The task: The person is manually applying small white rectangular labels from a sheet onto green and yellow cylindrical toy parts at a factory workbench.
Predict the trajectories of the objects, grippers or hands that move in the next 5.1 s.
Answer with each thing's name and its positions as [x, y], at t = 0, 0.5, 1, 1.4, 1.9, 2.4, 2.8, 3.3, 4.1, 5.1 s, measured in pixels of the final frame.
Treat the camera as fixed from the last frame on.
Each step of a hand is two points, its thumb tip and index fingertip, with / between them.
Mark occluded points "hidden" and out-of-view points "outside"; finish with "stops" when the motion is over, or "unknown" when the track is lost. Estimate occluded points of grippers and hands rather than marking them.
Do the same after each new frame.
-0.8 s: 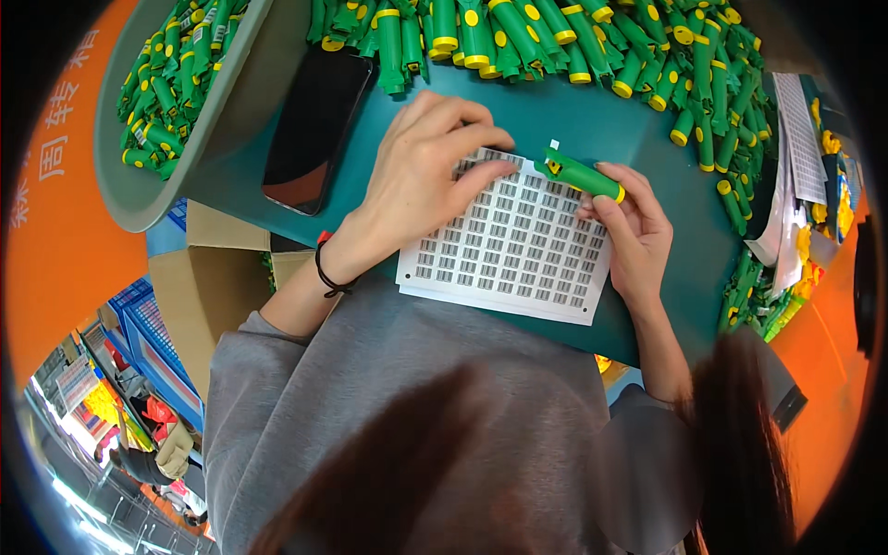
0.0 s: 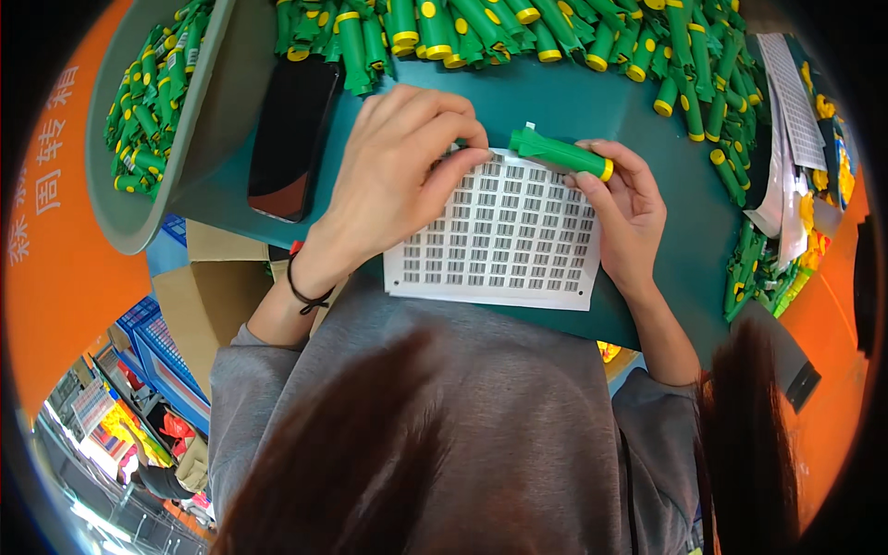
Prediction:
green toy cylinder with yellow cap: [562, 154] [554, 178] [557, 178] [530, 182] hidden hidden hidden hidden hidden hidden
green toy cylinder with yellow cap: hidden hidden hidden hidden [686, 105] [537, 169] [533, 177] [535, 179] [548, 186] hidden
small white barcode label: hidden hidden hidden hidden hidden [480, 144] [564, 185] [565, 188] hidden hidden
left hand: [472, 157]/[470, 141] [557, 176]/[553, 162] [558, 178]/[552, 161] [564, 172]/[554, 176] [445, 157]/[443, 130] [458, 147]/[453, 132] [544, 187]/[541, 173] [546, 184]/[543, 171] [565, 187]/[550, 185] [441, 146]/[439, 129]
right hand: [582, 182]/[589, 144] [570, 208]/[586, 163] [570, 207]/[584, 162] [590, 199]/[606, 140] [673, 140]/[679, 121] [555, 195]/[559, 157] [556, 206]/[565, 163] [556, 209]/[562, 167] [565, 210]/[577, 163] [582, 193]/[572, 157]

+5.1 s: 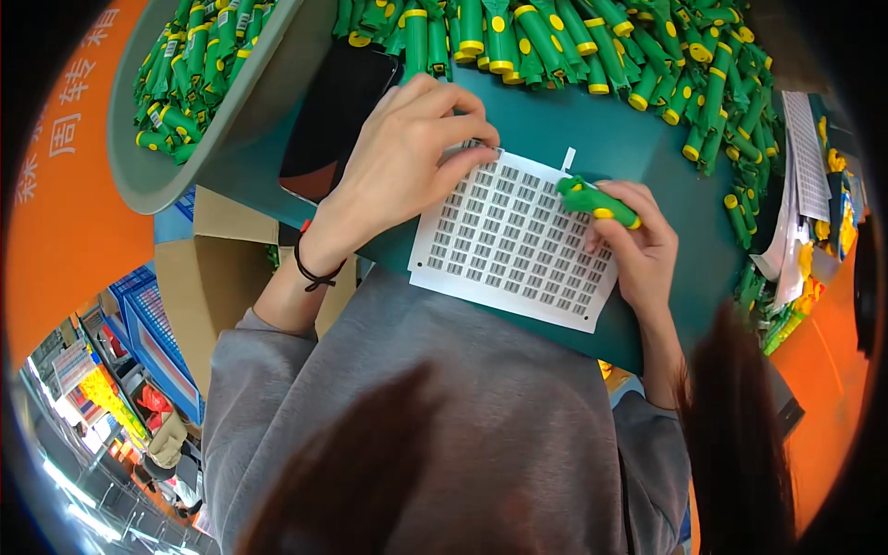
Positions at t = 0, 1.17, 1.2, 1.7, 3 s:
green toy cylinder with yellow cap: [599, 203] [581, 210] stops
left hand: [483, 158]/[484, 141] [595, 217]/[594, 204] [595, 217]/[594, 204] [593, 213]/[592, 200] [592, 209]/[595, 198]
right hand: [605, 221]/[600, 186] [590, 238]/[612, 201] [590, 238]/[612, 201] [592, 235]/[609, 196] [594, 238]/[612, 193]

